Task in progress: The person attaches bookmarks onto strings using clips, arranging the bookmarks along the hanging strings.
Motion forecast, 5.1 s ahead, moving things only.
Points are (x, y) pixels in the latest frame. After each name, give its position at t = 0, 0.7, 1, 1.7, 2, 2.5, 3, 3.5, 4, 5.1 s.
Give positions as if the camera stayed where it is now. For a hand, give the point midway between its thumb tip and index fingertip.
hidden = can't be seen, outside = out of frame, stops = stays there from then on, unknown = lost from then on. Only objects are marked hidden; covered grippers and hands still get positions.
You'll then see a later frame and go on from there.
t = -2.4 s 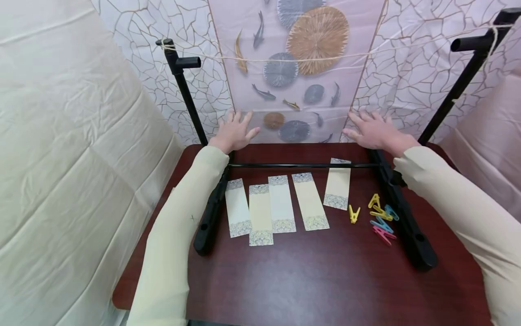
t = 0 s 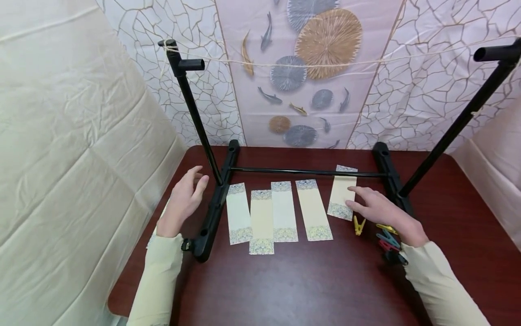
cream bookmark with patterned ends: (170, 218) (170, 218) (170, 218) (175, 216) (174, 216) (175, 214) (171, 202) (176, 190) (178, 185) (200, 159)
yellow clothespin: (358, 226) (358, 226) (358, 226) (360, 228) (362, 225) (362, 222) (360, 218) (356, 213) (347, 202) (326, 157)
left hand: (211, 171) (182, 190) (179, 198) (179, 207) (181, 208) (178, 207) (172, 191) (176, 179) (178, 171) (201, 147)
right hand: (350, 195) (358, 207) (360, 216) (362, 222) (363, 221) (362, 219) (360, 215) (356, 209) (348, 197) (327, 156)

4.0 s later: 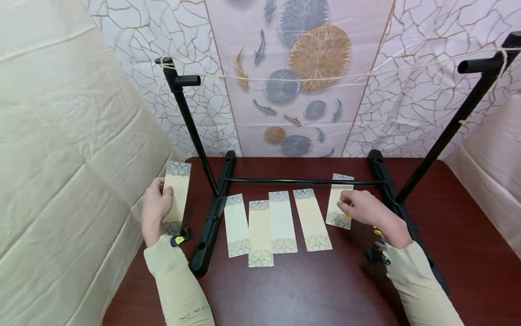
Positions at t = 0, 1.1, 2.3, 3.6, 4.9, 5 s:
cream bookmark with patterned ends: (175, 197) (198, 171) (234, 131) (228, 123) (225, 130) (224, 129)
yellow clothespin: (344, 209) (321, 165) (274, 87) (232, 65) (220, 85) (220, 81)
left hand: (175, 183) (197, 158) (232, 122) (225, 112) (223, 118) (222, 120)
right hand: (344, 205) (322, 165) (279, 96) (236, 59) (227, 76) (233, 79)

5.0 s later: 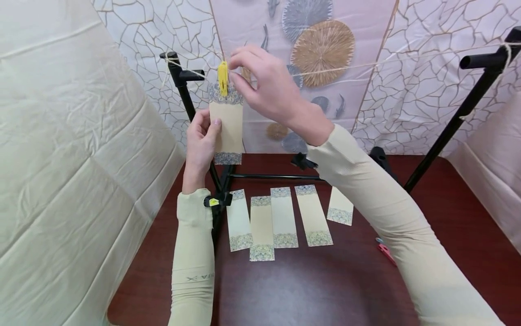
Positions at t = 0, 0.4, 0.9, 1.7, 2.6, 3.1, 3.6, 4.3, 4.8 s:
pale white bookmark with patterned ends: (239, 220) (239, 220) (239, 220) (239, 220) (239, 220) (239, 220) (248, 221) stops
left hand: (224, 115) (210, 125) (214, 142) (240, 176) (251, 200) (253, 204) (258, 206) (257, 205) (252, 210)
right hand: (236, 73) (275, 100) (310, 131) (343, 177) (375, 207) (384, 218) (381, 222) (375, 222) (373, 222)

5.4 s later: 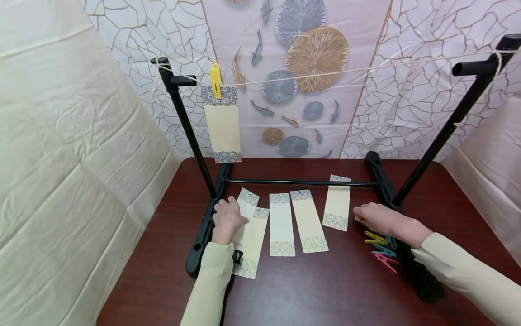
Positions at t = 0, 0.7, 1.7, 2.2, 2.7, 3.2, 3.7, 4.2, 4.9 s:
pale white bookmark with patterned ends: (243, 216) (246, 204) (252, 192) (260, 182) (262, 177) (265, 166) (266, 152) (262, 140) (261, 135)
yellow clothespin: (361, 220) (354, 207) (351, 175) (344, 160) (336, 129) (315, 108) (294, 76) (273, 71) (260, 69)
left hand: (246, 212) (248, 202) (256, 190) (262, 180) (264, 170) (262, 161) (263, 146) (260, 136) (258, 128)
right hand: (363, 220) (354, 206) (357, 180) (351, 167) (341, 138) (318, 113) (290, 79) (272, 66) (257, 55)

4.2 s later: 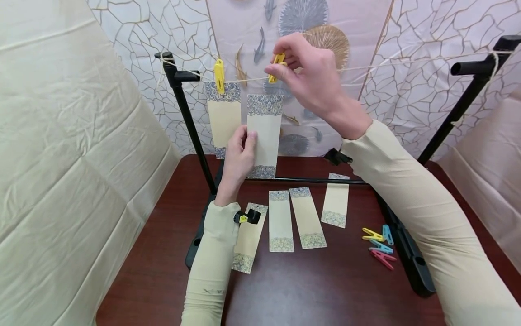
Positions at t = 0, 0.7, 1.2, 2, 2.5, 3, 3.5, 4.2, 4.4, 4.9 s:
pale white bookmark with patterned ends: (264, 137) (262, 132) (262, 128) (257, 131) (259, 127) stops
yellow clothespin: (277, 68) (263, 66) (263, 81) (257, 85) stops
left hand: (262, 133) (260, 125) (260, 122) (257, 129) (246, 143) (248, 158) (252, 177) (259, 194) (259, 196) (261, 202)
right hand: (276, 63) (262, 52) (259, 67) (254, 74) (274, 104) (304, 140) (325, 172) (344, 205) (350, 215) (359, 230)

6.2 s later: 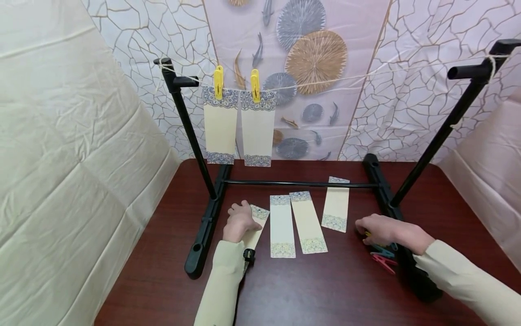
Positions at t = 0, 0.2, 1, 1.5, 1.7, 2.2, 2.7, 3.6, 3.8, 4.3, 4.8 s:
cream bookmark with patterned ends: (251, 236) (250, 233) (258, 219) (268, 210) (275, 208) (280, 201) (286, 190) (290, 168) (291, 163) (291, 156) (291, 149)
yellow clothespin: (369, 235) (365, 230) (350, 212) (343, 193) (340, 184) (334, 166) (327, 140) (330, 88) (328, 79) (312, 69) (299, 79)
left hand: (259, 217) (258, 214) (264, 193) (273, 186) (278, 184) (283, 176) (285, 167) (286, 144) (287, 141) (286, 133) (286, 125)
right hand: (366, 239) (365, 237) (349, 210) (344, 190) (341, 182) (335, 163) (330, 137) (337, 91) (335, 80) (320, 65) (307, 72)

